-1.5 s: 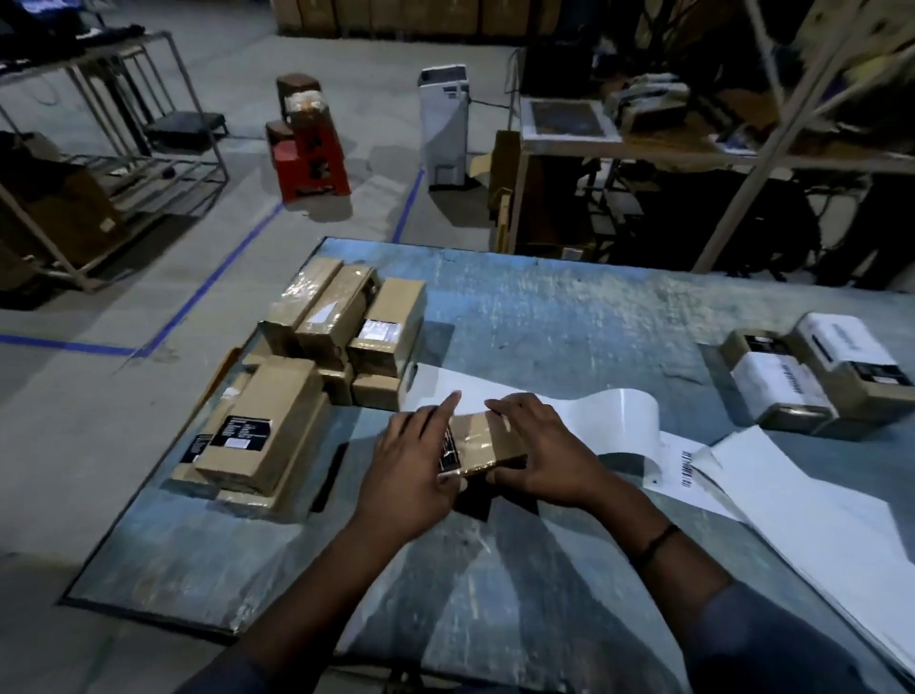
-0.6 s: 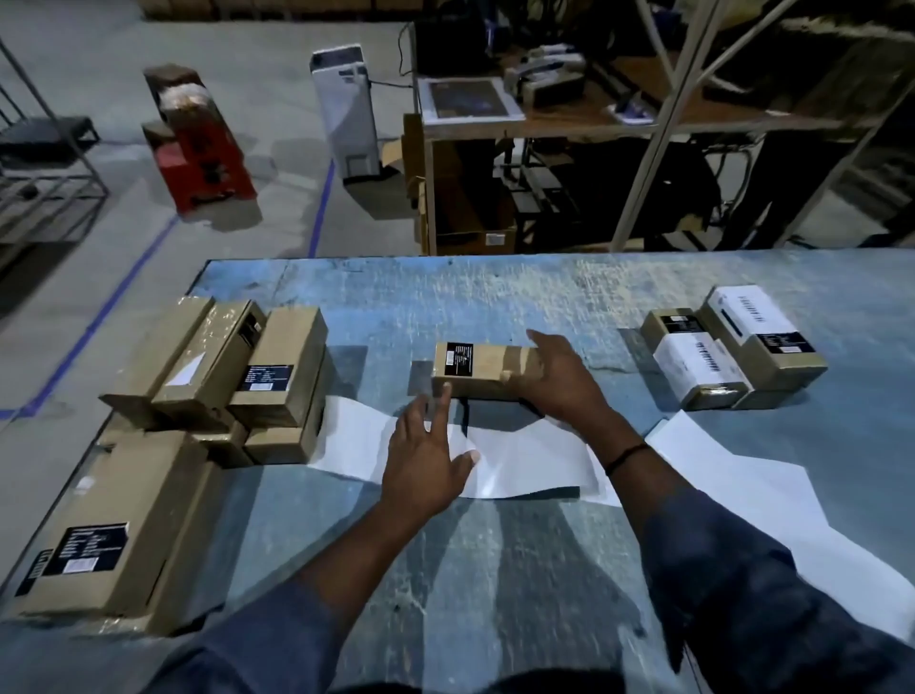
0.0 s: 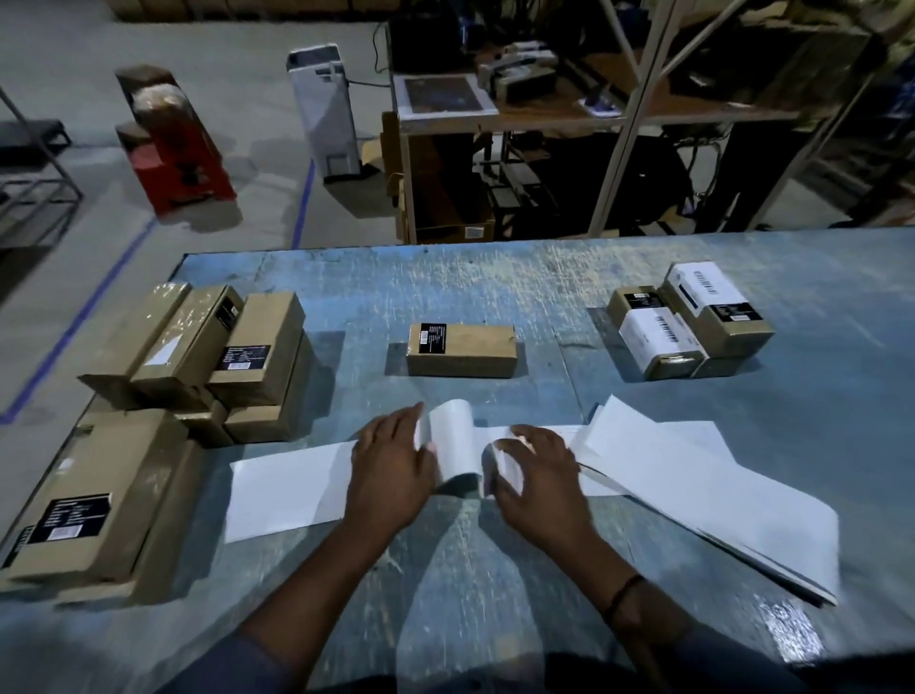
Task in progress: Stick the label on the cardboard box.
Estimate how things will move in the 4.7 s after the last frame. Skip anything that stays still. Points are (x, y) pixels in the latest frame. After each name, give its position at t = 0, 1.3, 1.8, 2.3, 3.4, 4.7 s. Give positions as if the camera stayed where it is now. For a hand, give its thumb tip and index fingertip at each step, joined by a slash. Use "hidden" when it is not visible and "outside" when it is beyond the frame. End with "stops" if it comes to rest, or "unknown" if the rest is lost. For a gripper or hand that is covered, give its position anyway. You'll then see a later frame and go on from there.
long white label backing strip: (436, 458) (405, 518) (409, 513) (400, 513) (383, 531) (395, 497)
white barcode shipping label: (503, 465) (496, 486) (501, 492) (499, 497) (477, 501) (520, 462)
left hand: (430, 444)/(418, 406) (474, 463)/(470, 473) (470, 453)/(474, 458) (472, 457)/(479, 464) (447, 463)/(452, 467) (422, 456)/(434, 452)
right hand: (495, 484)/(500, 449) (473, 480)/(487, 465) (477, 465)/(489, 470) (492, 466)/(488, 478) (457, 485)/(472, 482) (543, 444)/(540, 451)

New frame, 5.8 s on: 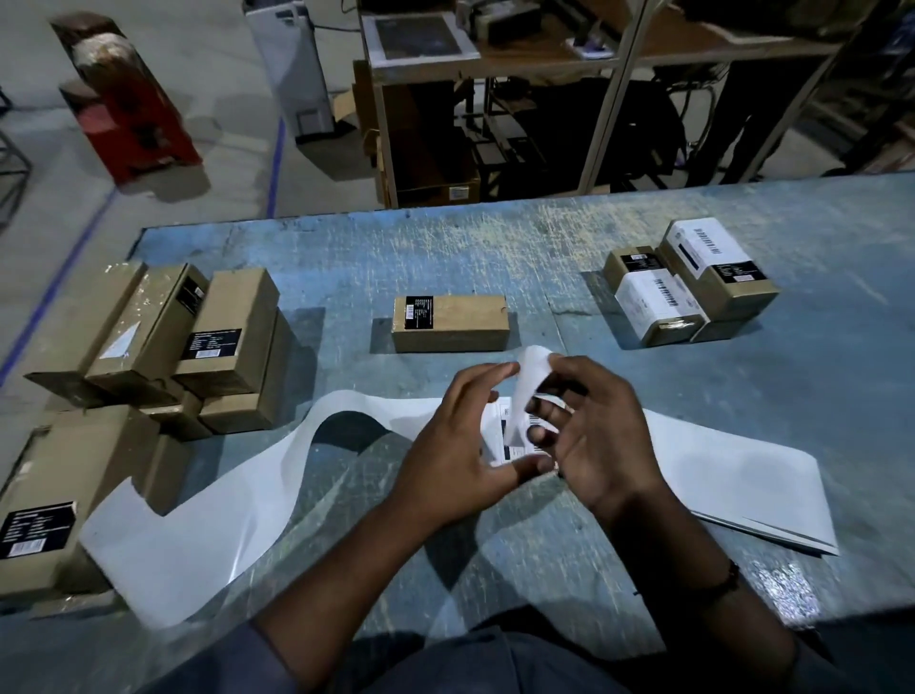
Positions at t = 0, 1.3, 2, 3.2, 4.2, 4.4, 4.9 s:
small cardboard box with black sticker: (450, 322) (444, 316) (426, 341) (420, 334) (421, 315) stops
white barcode shipping label: (526, 401) (500, 339) (473, 343) (469, 350) (473, 350) stops
left hand: (556, 462)/(521, 367) (427, 318)/(411, 290) (430, 353)/(419, 327) (425, 350)/(420, 327) (433, 333)/(429, 350) stops
right hand: (548, 363)/(546, 374) (525, 322)/(531, 320) (496, 321)/(504, 327) (486, 328)/(491, 330) (502, 331)/(505, 336) (500, 327)/(505, 332) (497, 339)/(507, 341)

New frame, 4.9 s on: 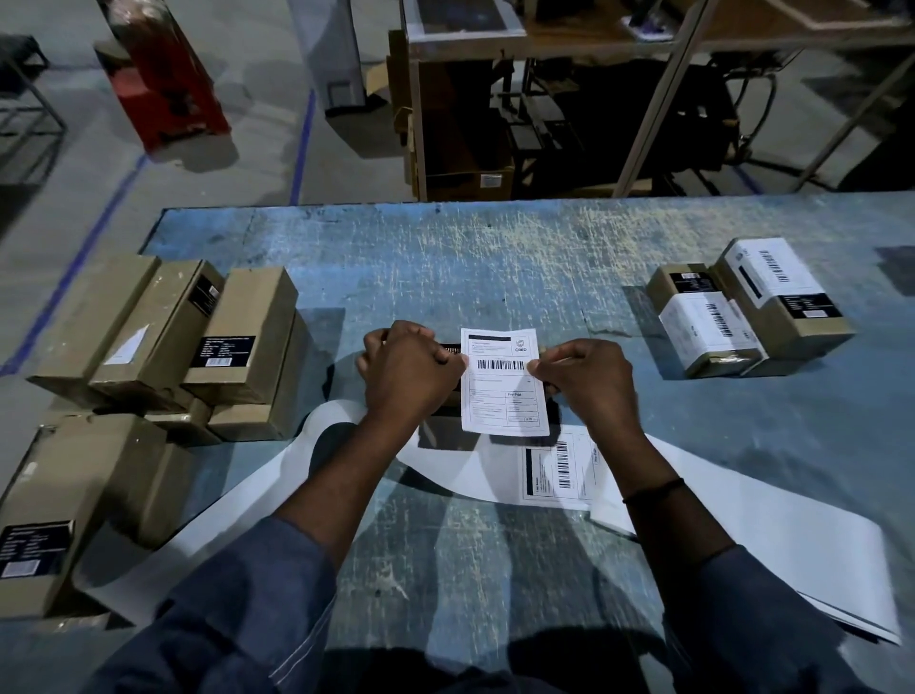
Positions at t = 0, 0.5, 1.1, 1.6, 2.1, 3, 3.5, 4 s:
small cardboard box with black sticker: (455, 386) (455, 386) (455, 386) (455, 386) (481, 389) (487, 405) (491, 419) (496, 390)
white barcode shipping label: (503, 381) (505, 379) (496, 380) (500, 380) (494, 391) (502, 390) (510, 361) (504, 346)
left hand: (463, 352)/(449, 369) (466, 351)/(452, 367) (473, 368)/(476, 347) (467, 370)/(469, 350) (468, 366)/(479, 335) (458, 367)/(463, 333) (460, 383)/(473, 349) (480, 380)/(493, 328)
right hand: (530, 363)/(541, 367) (530, 361)/(540, 364) (517, 375)/(513, 353) (530, 390)/(534, 359) (503, 361)/(494, 341) (554, 352)/(539, 355) (532, 383)/(521, 349) (516, 383)/(506, 330)

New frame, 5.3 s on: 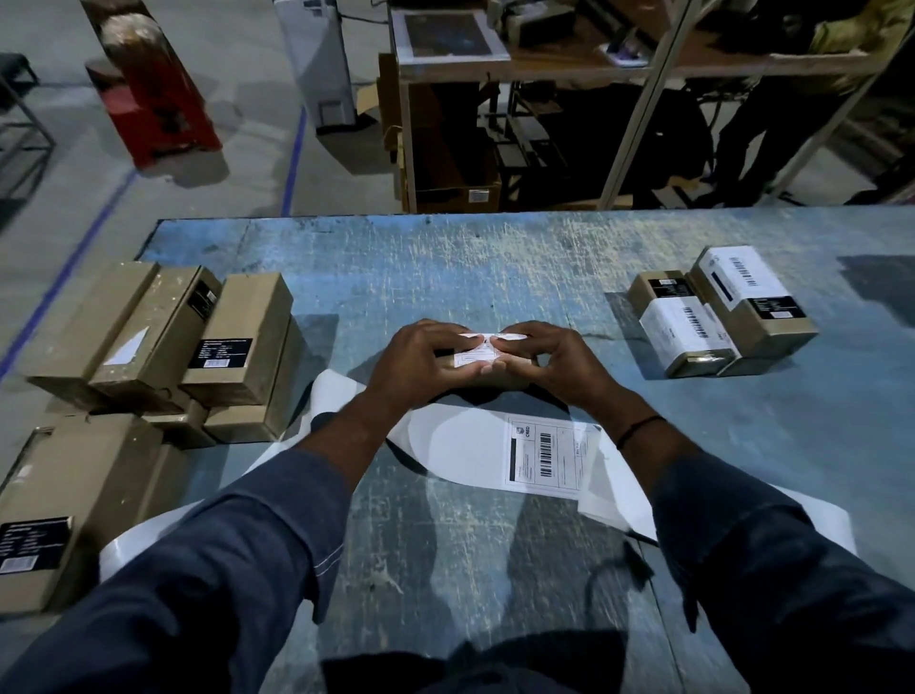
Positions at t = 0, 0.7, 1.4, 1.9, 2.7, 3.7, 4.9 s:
small cardboard box with black sticker: (486, 362) (485, 361) (485, 357) (487, 357) (480, 370) (498, 369) (680, 301)
white barcode shipping label: (486, 351) (490, 349) (490, 348) (493, 348) (487, 364) (500, 367) (688, 309)
left hand: (487, 369)/(475, 338) (457, 363)/(470, 316) (443, 377)/(454, 340) (472, 371)/(467, 336) (463, 387)/(452, 343) (479, 377)/(493, 321) (595, 382)/(599, 365)
right hand: (503, 362)/(496, 341) (521, 370)/(506, 320) (527, 368)/(526, 350) (496, 374)/(507, 337) (500, 384)/(519, 334) (505, 401)/(513, 345) (658, 363)/(687, 330)

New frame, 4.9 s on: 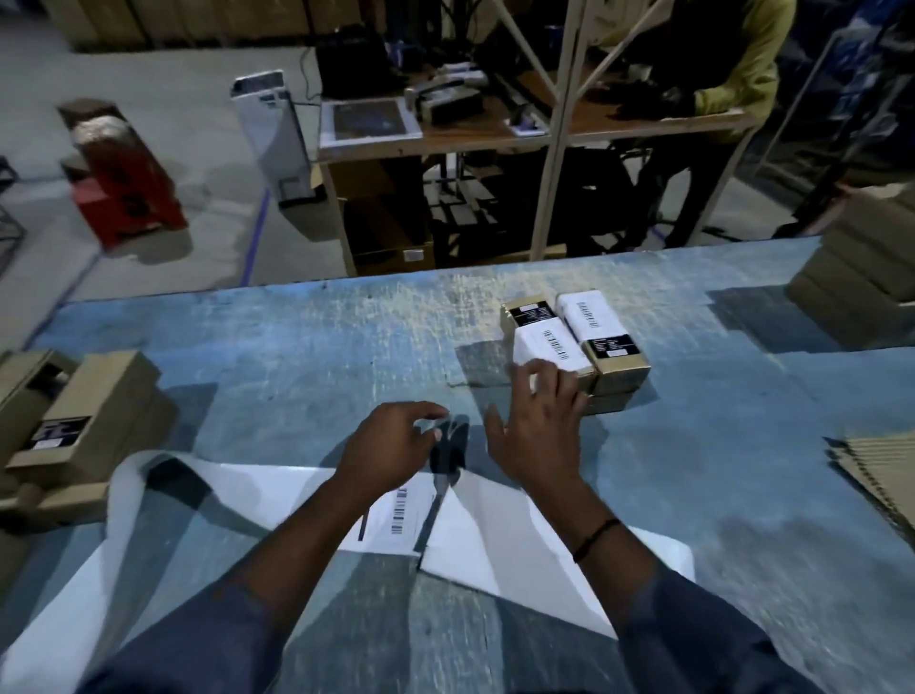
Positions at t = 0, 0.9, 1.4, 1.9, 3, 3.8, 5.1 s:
small cardboard box with black sticker: (83, 416) (83, 416) (83, 416) (65, 414) (343, 423) (328, 427) (328, 427)
long white label backing strip: (250, 486) (152, 531) (154, 511) (154, 511) (154, 511) (184, 526) (95, 535)
white barcode shipping label: (392, 514) (394, 533) hidden hidden (407, 525) (372, 542) (332, 501)
left hand: (435, 430)/(444, 413) (315, 540)/(319, 497) (34, 496)/(26, 476) (32, 468)/(22, 460) (293, 446)/(295, 425) (343, 531)/(338, 488) (305, 498)/(312, 511)
right hand: (493, 408)/(518, 374) (403, 523)/(406, 503) (127, 435)/(136, 421) (107, 384)/(116, 347) (396, 444)/(396, 407) (355, 554)/(374, 519) (308, 525)/(322, 515)

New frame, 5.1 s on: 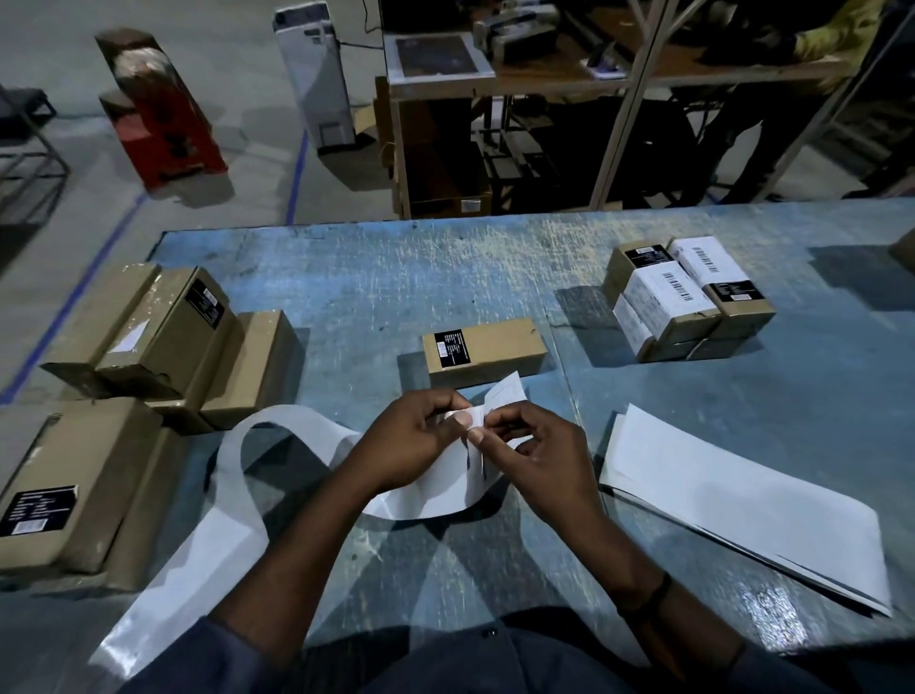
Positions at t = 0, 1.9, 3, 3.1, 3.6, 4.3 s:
small cardboard box with black sticker: (483, 352) (483, 352) (483, 352) (483, 352) (462, 353) (463, 354)
long white label backing strip: (300, 426) (332, 399) stops
white barcode shipping label: (495, 415) (589, 389) (536, 390) (539, 372) (501, 343) (505, 348)
left hand: (467, 411)/(475, 423) (543, 447)/(519, 360) (465, 390)/(463, 385) (459, 378)/(457, 371) (455, 339)/(443, 325) (465, 341)/(441, 330)
right hand: (476, 433)/(487, 426) (607, 368)/(601, 384) (572, 379)/(572, 379) (574, 362)/(574, 363) (530, 327)/(532, 331) (527, 333)/(530, 336)

